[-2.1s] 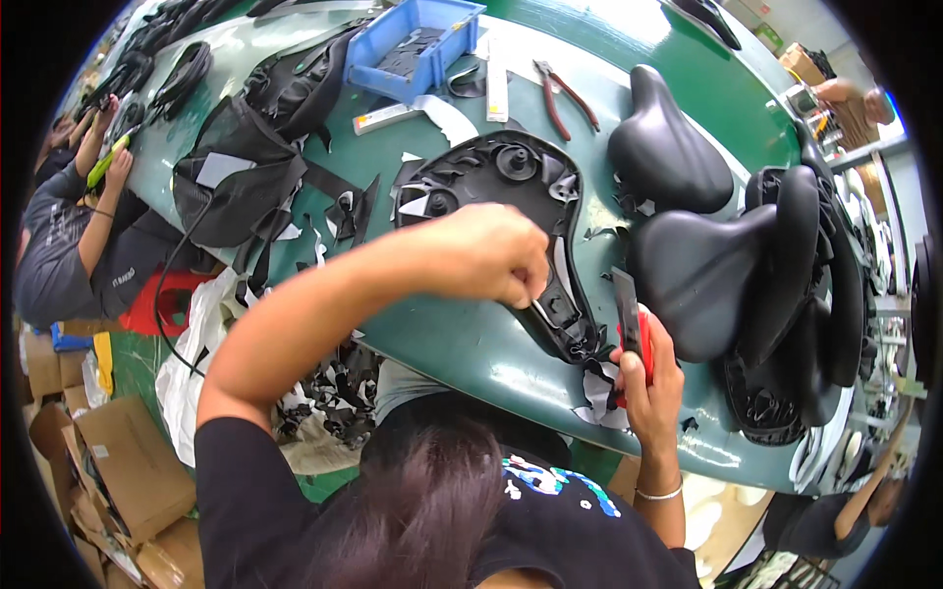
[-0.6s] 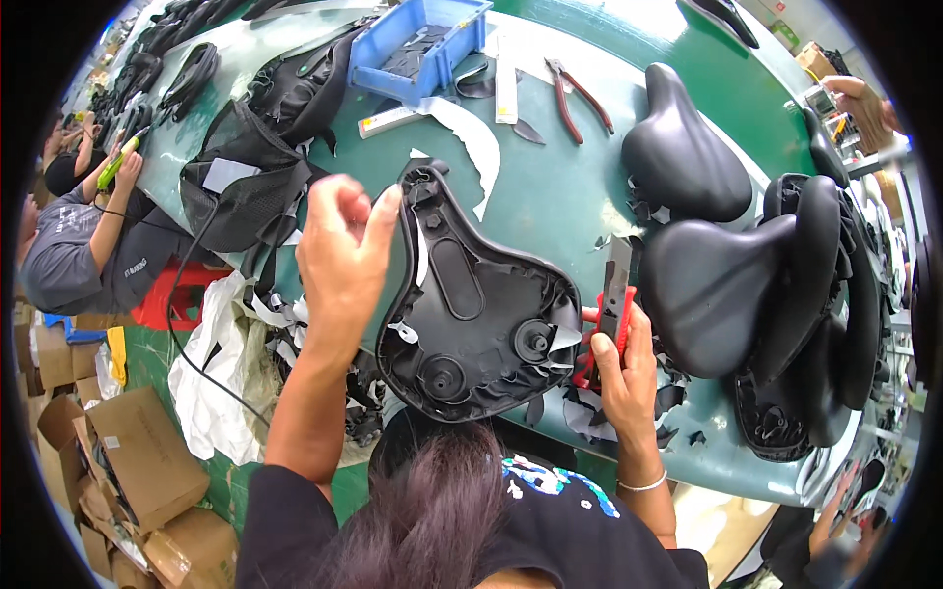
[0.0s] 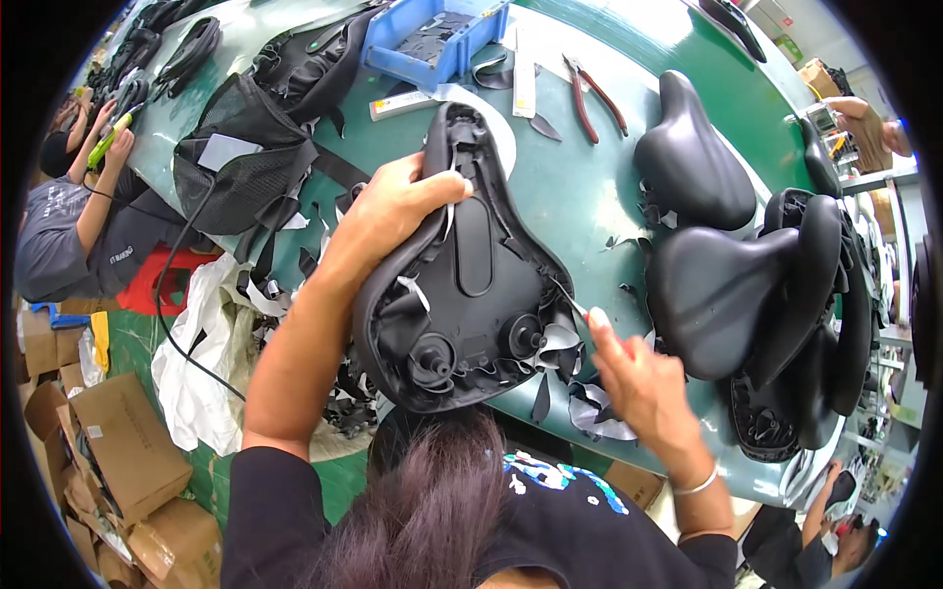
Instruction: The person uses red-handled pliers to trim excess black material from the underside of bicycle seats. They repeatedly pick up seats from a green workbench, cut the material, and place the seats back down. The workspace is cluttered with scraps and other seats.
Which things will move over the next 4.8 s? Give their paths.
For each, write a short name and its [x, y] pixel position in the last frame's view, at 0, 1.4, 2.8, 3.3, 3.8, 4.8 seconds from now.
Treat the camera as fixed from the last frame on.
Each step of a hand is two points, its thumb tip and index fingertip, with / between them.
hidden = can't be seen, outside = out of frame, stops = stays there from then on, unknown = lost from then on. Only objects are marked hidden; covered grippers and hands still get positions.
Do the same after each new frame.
red utility knife: [592, 324] [602, 331] [635, 353] [631, 369] [615, 417] [708, 160]
black bicycle seat: [464, 287] [470, 328] [520, 349] [516, 355] [518, 344] [518, 344]
black bicycle seat: [691, 162] [691, 162] [691, 162] [691, 162] [691, 162] [710, 134]
black cover material strip: hidden [521, 288] [341, 177] [537, 171] [306, 114] [471, 368]
left hand: [464, 185]/[457, 194] [532, 296]/[522, 294] [230, 110]/[250, 186] [558, 105]/[564, 146] [328, 90]/[323, 87] [441, 380]/[459, 334]
right hand: [606, 363]/[589, 312] [603, 359]/[591, 301] [645, 389]/[643, 336] [636, 407]/[644, 352] [604, 453]/[629, 407] [704, 138]/[707, 143]

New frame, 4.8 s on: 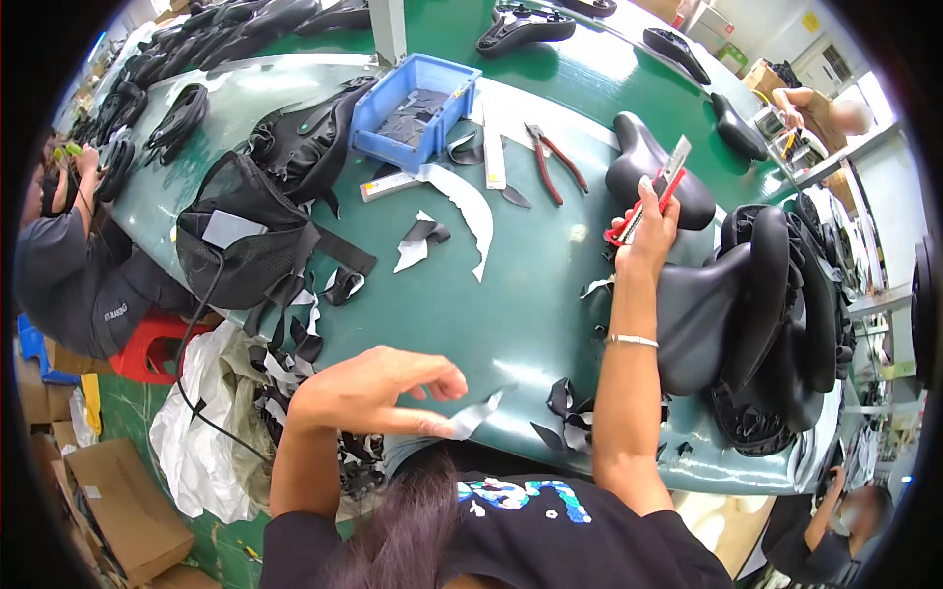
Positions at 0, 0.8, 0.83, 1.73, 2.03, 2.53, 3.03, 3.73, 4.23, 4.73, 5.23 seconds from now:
red utility knife: [653, 199] [593, 352] [590, 357] [575, 397] [606, 408] [576, 297] [578, 372] [561, 373] [592, 305] [613, 344] [604, 426]
black bicycle seat: [653, 174] [489, 353] [488, 354] [469, 348] [459, 374] [474, 378] [480, 360] [469, 331] [500, 373] [506, 374] [511, 378]
black cover material strip: hidden hidden hidden hidden hidden [541, 322] [475, 286] [470, 192] [343, 365] [508, 305] [354, 256]
left hand: [448, 430]/[457, 390] [476, 276]/[466, 276] [479, 275]/[471, 271] [467, 261]/[462, 259] [422, 302]/[418, 288] [527, 338]/[517, 298] [474, 263]/[474, 291] [480, 193]/[481, 207] [333, 336]/[358, 384] [529, 330]/[519, 302] [251, 193]/[291, 235]
right hand: [647, 181]/[651, 183] [579, 380]/[597, 349] [581, 383]/[598, 347] [573, 428]/[580, 377] [580, 428]/[603, 380] [560, 332]/[579, 280] [589, 404]/[585, 357] [564, 395]/[571, 342] [606, 322]/[573, 294] [630, 369]/[613, 324] [594, 447]/[610, 404]

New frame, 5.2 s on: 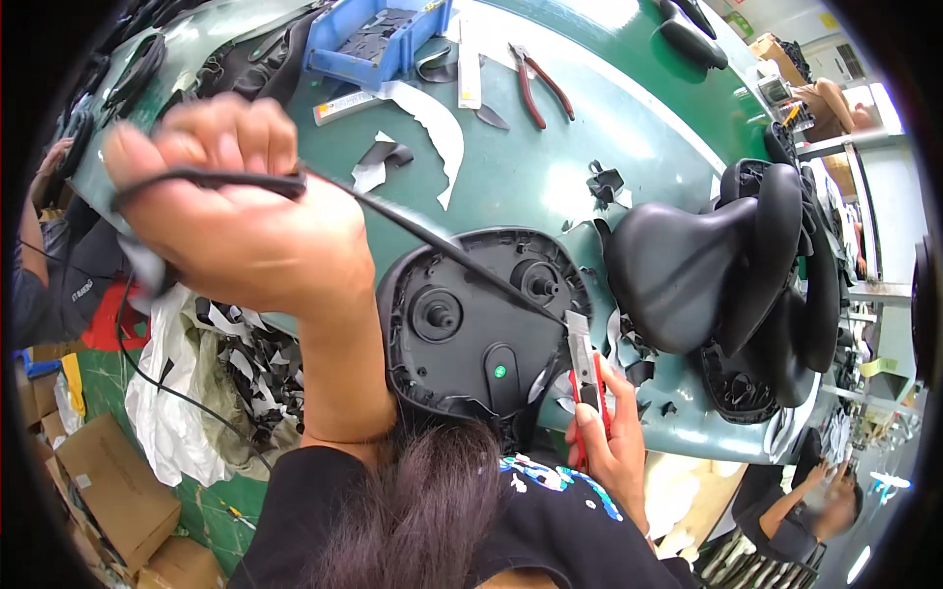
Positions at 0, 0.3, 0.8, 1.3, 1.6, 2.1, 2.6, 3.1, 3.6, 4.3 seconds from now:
red utility knife: [588, 386] [570, 384] [561, 348] [668, 300] [522, 239] [437, 203] [433, 216] [426, 225] [409, 223] [542, 63]
red-handled pliers: [536, 82] [536, 82] [536, 82] [536, 82] [536, 82] [532, 83] [525, 206] [509, 222] [491, 202] [534, 113]
black bicycle seat: [483, 327] [466, 315] [462, 317] outside outside stops
black cover material strip: [295, 183] [328, 217] [154, 231] [407, 79] [368, 315] [368, 315] [368, 315] [368, 315] [368, 315] hidden
left hand: [151, 115]/[196, 159] [230, 157]/[241, 167] [178, 173]/[161, 174] [438, 90]/[441, 102] [496, 298]/[503, 270] [451, 198]/[466, 186] [439, 224]/[453, 205] [435, 228]/[453, 209] [416, 222]/[433, 204] [506, 57]/[524, 55]
right hand: [576, 409]/[595, 361] [571, 416]/[588, 364] [559, 367]/[581, 312] [660, 311]/[678, 280] [537, 241]/[539, 203] [532, 108]/[544, 107] [517, 242]/[526, 224] [498, 257]/[517, 255] [494, 241]/[502, 261] [547, 39]/[554, 38]

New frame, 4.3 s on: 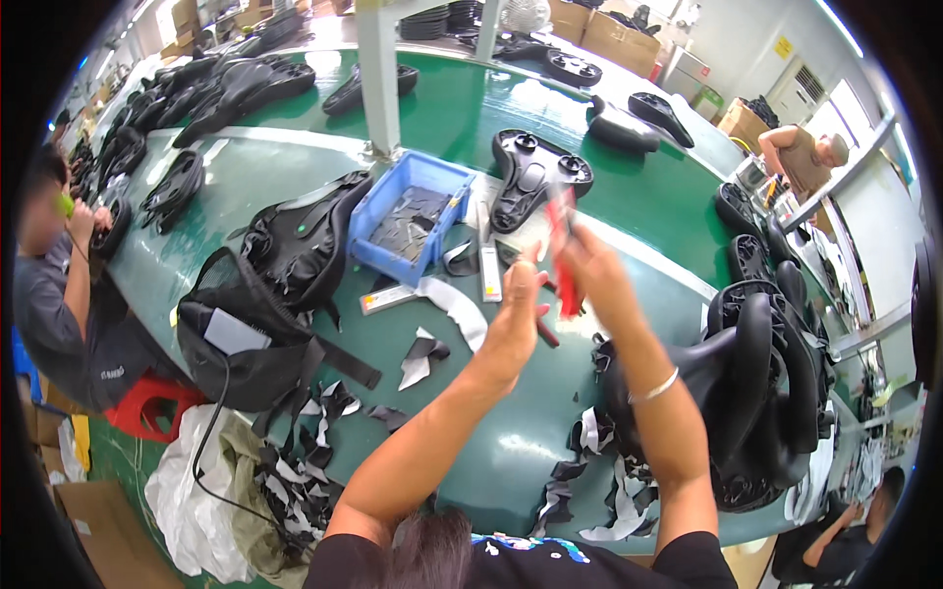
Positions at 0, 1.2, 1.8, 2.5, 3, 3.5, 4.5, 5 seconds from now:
red utility knife: [564, 258] [592, 251] [614, 452] [576, 501] [621, 411] [590, 452] [603, 408] [626, 460]
black bicycle seat: [622, 130] [621, 159] [498, 441] [493, 475] [516, 475] [519, 474] [531, 501] [538, 489]
black cover material strip: hidden hidden hidden hidden [575, 434] [528, 406] [471, 478] [558, 430]
left hand: [537, 271]/[549, 251] [512, 250]/[558, 272] [498, 378]/[491, 353] [459, 416]/[451, 404] [500, 442]/[489, 402] [536, 398]/[538, 402] [404, 443]/[447, 484] [539, 421]/[542, 402]
right hand: [568, 236]/[573, 229] [614, 277]/[608, 245] [602, 474]/[616, 430] [575, 522]/[589, 478] [596, 432]/[616, 383] [592, 479]/[592, 441] [608, 421]/[575, 401] [637, 484]/[630, 443]

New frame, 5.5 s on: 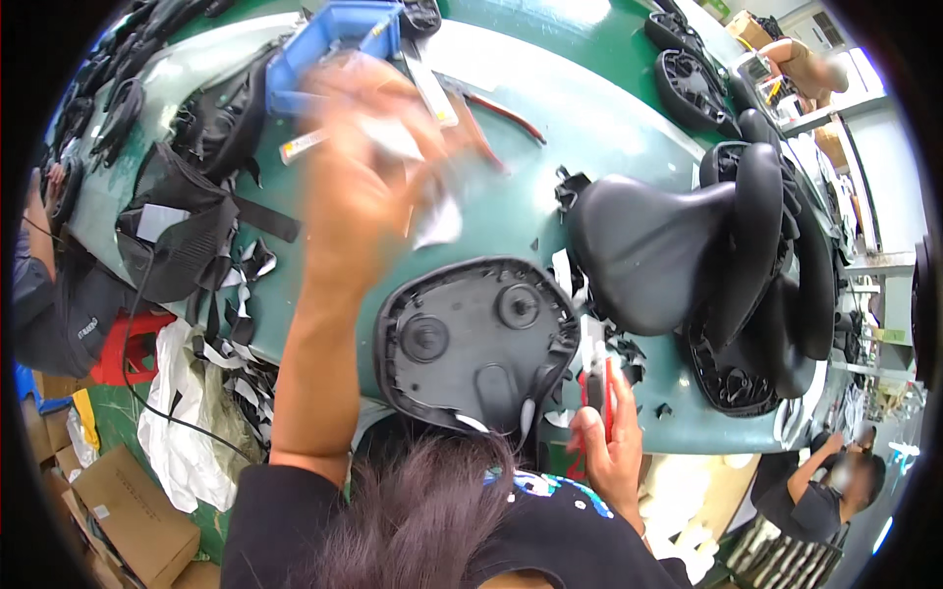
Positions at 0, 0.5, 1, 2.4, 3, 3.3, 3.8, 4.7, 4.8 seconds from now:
red utility knife: [597, 395] [682, 60] [681, 97] [587, 337] [566, 297] [540, 331] [531, 282] [593, 311] [589, 304]
black bicycle seat: [477, 346] outside outside stops
black bicycle seat: [693, 91] [693, 91] [681, 71] [406, 311] [418, 333] [419, 327] [424, 273] [486, 342] [481, 343]
black cover material strip: [413, 177] [555, 237] [506, 215] stops
black cover material strip: hidden hidden hidden hidden [478, 300] [445, 247] [436, 142] [480, 256] [517, 265]
left hand: [397, 153]/[381, 152] [542, 223]/[541, 204] [555, 185]/[538, 197] [364, 249]/[361, 225] [485, 298]/[471, 288] [453, 241]/[449, 271] [435, 143]/[423, 144] [451, 262]/[436, 243] [509, 260]/[501, 250]
right hand: [583, 407]/[604, 361] [647, 61]/[657, 60] [665, 81]/[674, 89] [547, 363]/[572, 308] [534, 334]/[559, 263] [547, 370]/[542, 317] [539, 315]/[538, 261] [615, 341]/[599, 288] [615, 337]/[599, 285]

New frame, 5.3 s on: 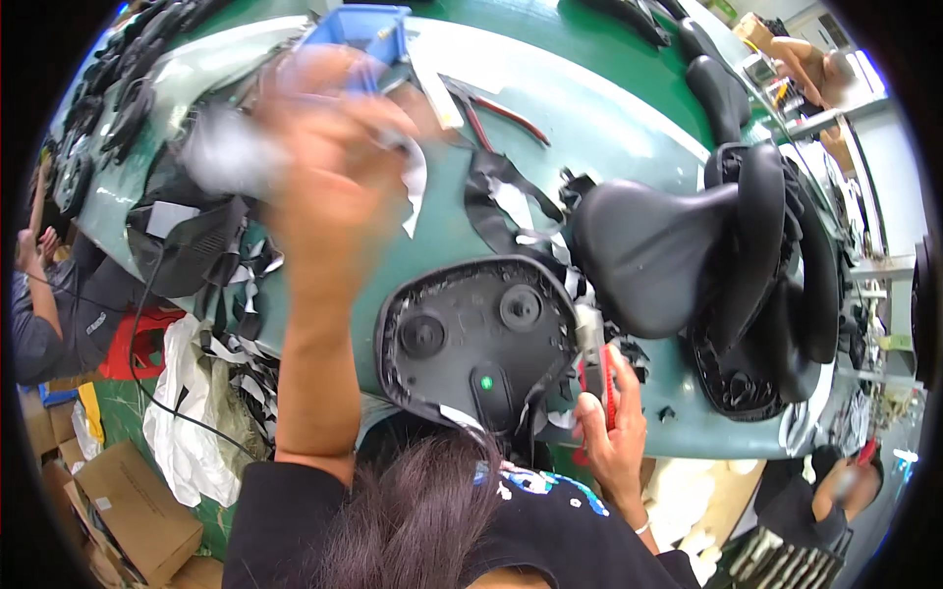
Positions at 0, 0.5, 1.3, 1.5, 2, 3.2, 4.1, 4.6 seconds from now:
red utility knife: [597, 380] [683, 40] [575, 5] [616, 22] [594, 307] [561, 287] [553, 310] [557, 253]
black bicycle seat: [477, 346] outside outside stops
black bicycle seat: [626, 15] [626, 15] outside outside [444, 280] [430, 334] [442, 284] [443, 271]
black cover material strip: [295, 147] [525, 222] hidden hidden hidden hidden hidden hidden
black cover material strip: hidden hidden hidden hidden hidden [518, 290] [479, 163] [467, 154]
left hand: [414, 173]/[387, 151] [509, 226]/[528, 194] [514, 206]/[520, 216] [407, 101]/[481, 127] [453, 210]/[451, 187] [512, 312]/[500, 295] [502, 159]/[469, 162] [462, 147]/[473, 153]
right hand: [579, 396]/[603, 350] [653, 43]/[677, 31] outside [594, 18]/[591, 22] [581, 328]/[588, 270] [544, 324]/[578, 243] [556, 338]/[571, 278] [564, 289]/[561, 235]

